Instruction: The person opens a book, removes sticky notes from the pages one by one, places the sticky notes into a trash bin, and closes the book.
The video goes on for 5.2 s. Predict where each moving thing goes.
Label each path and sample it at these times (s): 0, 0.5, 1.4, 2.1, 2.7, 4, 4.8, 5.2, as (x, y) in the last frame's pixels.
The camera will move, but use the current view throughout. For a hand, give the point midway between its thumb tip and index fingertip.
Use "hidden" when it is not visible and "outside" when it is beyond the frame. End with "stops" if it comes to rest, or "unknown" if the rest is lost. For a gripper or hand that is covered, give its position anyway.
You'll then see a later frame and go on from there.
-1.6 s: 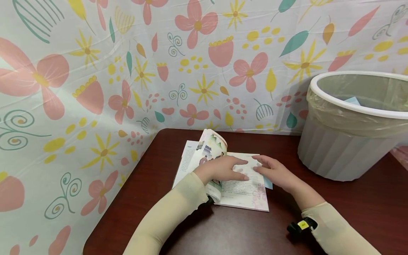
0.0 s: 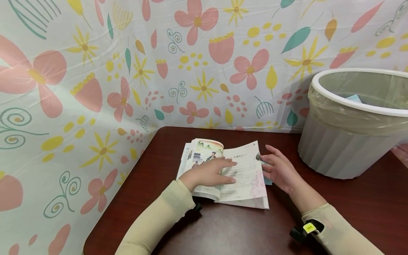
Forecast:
left hand: (243, 172) (228, 171) (211, 159) (195, 158) (192, 153) (211, 159) (223, 160) (231, 153)
right hand: (271, 149) (258, 146) (222, 160) (214, 179) (212, 190) (212, 196) (251, 172) (260, 166)

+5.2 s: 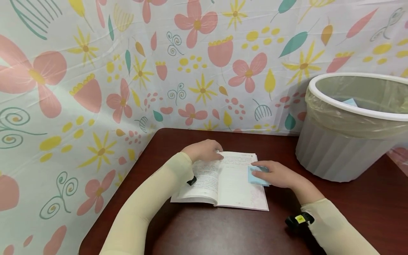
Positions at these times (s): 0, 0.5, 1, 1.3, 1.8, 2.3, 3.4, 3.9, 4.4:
light blue sticky note: (258, 176) (258, 176) (259, 175) (260, 178) (260, 179) (260, 180) (259, 186) (257, 191) (256, 194)
left hand: (230, 155) (240, 151) (250, 164) (252, 170) stops
right hand: (258, 168) (268, 167) (270, 169) (269, 169) (265, 171) (264, 173) (263, 181) (262, 185) (260, 187)

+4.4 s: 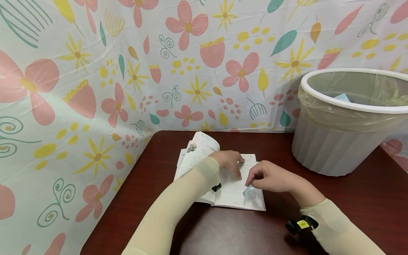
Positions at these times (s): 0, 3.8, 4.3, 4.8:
light blue sticky note: (251, 192) hidden (340, 93) (340, 93)

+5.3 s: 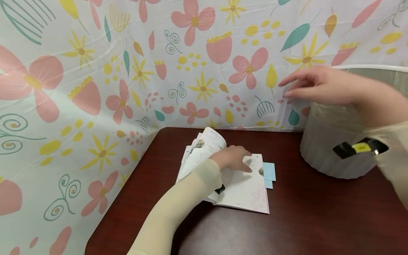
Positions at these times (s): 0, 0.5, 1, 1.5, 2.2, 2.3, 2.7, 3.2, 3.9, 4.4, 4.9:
open paperback book: hidden (222, 177) (222, 178) (221, 177) (221, 177) (222, 177) (227, 176) stops

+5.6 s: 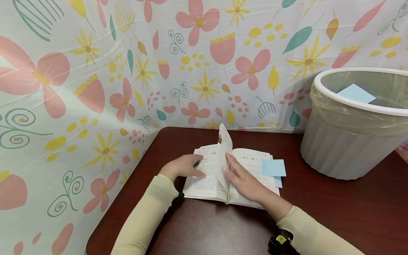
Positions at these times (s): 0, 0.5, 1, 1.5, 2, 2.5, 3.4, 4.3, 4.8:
left hand: (211, 166) (201, 164) (199, 162) (213, 162) (224, 165) (236, 166) (259, 171) (268, 171) (268, 171)
right hand: (232, 159) (227, 172) (225, 180) (226, 182) (235, 177) (247, 172) (275, 156) (288, 153) (282, 159)

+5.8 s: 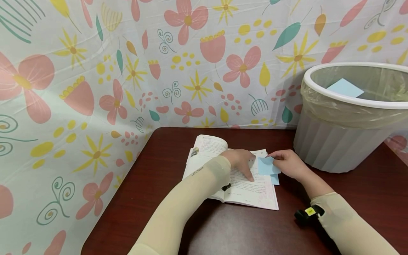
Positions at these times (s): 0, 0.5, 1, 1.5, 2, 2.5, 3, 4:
light blue sticky note: (269, 166) (269, 166) (268, 167) (268, 169) (268, 170) (267, 172) (265, 174) (264, 176)
right hand: (276, 160) (276, 160) (276, 160) (275, 161) (273, 164) (272, 165) (271, 168) (270, 170)

